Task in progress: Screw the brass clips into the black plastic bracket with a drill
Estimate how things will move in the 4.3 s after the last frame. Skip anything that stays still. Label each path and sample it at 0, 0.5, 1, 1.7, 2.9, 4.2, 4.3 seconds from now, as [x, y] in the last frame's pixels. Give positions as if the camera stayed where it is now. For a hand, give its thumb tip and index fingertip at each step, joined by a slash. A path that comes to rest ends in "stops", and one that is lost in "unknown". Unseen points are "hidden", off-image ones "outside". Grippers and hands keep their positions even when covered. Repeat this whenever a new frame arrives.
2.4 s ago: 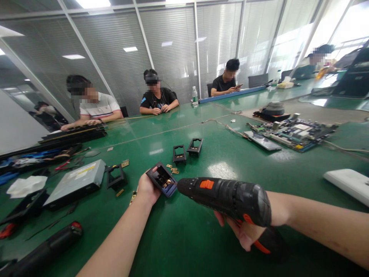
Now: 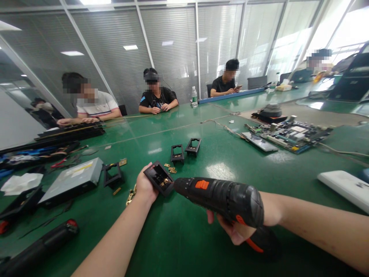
black and orange cordless drill: [221, 199] [219, 196] [218, 197] [207, 198] [205, 194] [203, 193] [203, 192]
right hand: [244, 260]/[213, 222] [225, 244]/[218, 220] [221, 240]/[205, 212] [207, 244]/[197, 220] [212, 239]/[200, 216] [207, 241]/[199, 214] [208, 243]/[198, 214]

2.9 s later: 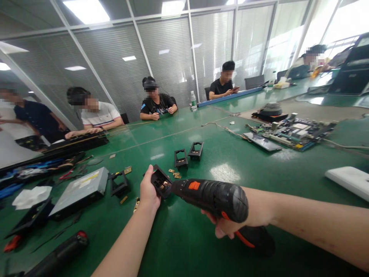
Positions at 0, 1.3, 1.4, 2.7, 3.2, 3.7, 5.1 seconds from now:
black and orange cordless drill: [212, 199] [209, 197] [210, 197] [211, 198] [211, 201] [244, 238] [233, 220]
black plastic bracket with brass clips: [161, 182] [161, 182] [161, 182] [162, 181] [161, 182] [149, 181] [163, 186]
left hand: [153, 166]/[158, 172] [151, 162]/[158, 166] [150, 161]/[159, 165] [153, 166]/[158, 171] [154, 166]/[158, 170] [132, 164]/[138, 169] [150, 169]/[152, 175]
right hand: [223, 244]/[209, 221] [218, 247]/[207, 219] [219, 248]/[206, 219] [220, 251]/[210, 218] [221, 254]/[210, 224] [243, 273]/[221, 237] [237, 267]/[242, 239]

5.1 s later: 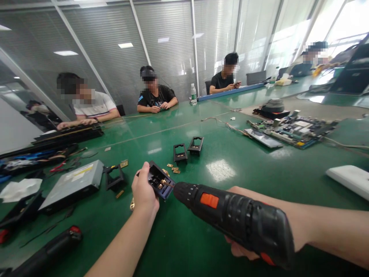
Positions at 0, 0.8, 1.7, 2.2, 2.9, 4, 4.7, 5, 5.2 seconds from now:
black and orange cordless drill: [236, 219] [228, 207] [228, 211] [230, 207] [228, 210] stops
right hand: [242, 269]/[246, 239] [242, 258]/[233, 237] [241, 272]/[236, 241] [237, 261]/[240, 247] outside/[242, 243] outside/[241, 256] unknown

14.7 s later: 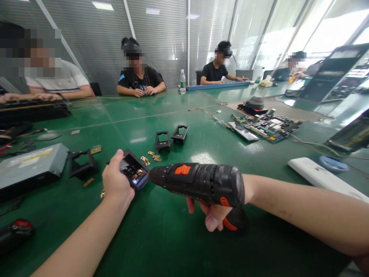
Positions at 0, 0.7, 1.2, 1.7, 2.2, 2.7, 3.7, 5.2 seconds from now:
black and orange cordless drill: [199, 183] [202, 184] [206, 190] [208, 188] [202, 182] [197, 190] [192, 193] [192, 183]
left hand: [122, 150]/[124, 159] [121, 150]/[124, 159] [120, 151]/[123, 160] [119, 155]/[124, 161] [122, 154]/[126, 159] [125, 152]/[127, 157] [125, 151]/[129, 157] [131, 153]/[130, 154]
right hand: [224, 244]/[165, 182] [223, 242]/[183, 208] [228, 245]/[193, 217] [223, 245]/[194, 218] [215, 236]/[195, 211] [212, 248]/[198, 214] [206, 250]/[196, 217] [212, 235]/[183, 209]

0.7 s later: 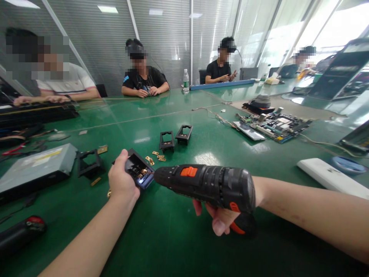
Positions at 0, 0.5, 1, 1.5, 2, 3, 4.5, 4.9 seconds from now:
black and orange cordless drill: [208, 185] [211, 191] [214, 190] [207, 183] [202, 191] [197, 194] [197, 183] [198, 181]
left hand: [127, 150]/[129, 159] [125, 151]/[128, 160] [125, 155]/[129, 161] [128, 154]/[131, 159] [130, 153]/[132, 157] [131, 151]/[134, 157] [136, 153]/[135, 154] [136, 152]/[135, 154]
right hand: [230, 246]/[188, 209] [235, 248]/[198, 218] [230, 249]/[199, 219] [221, 238]/[200, 212] [219, 251]/[203, 215] [213, 253]/[201, 218] [219, 238]/[188, 210] [221, 236]/[176, 200]

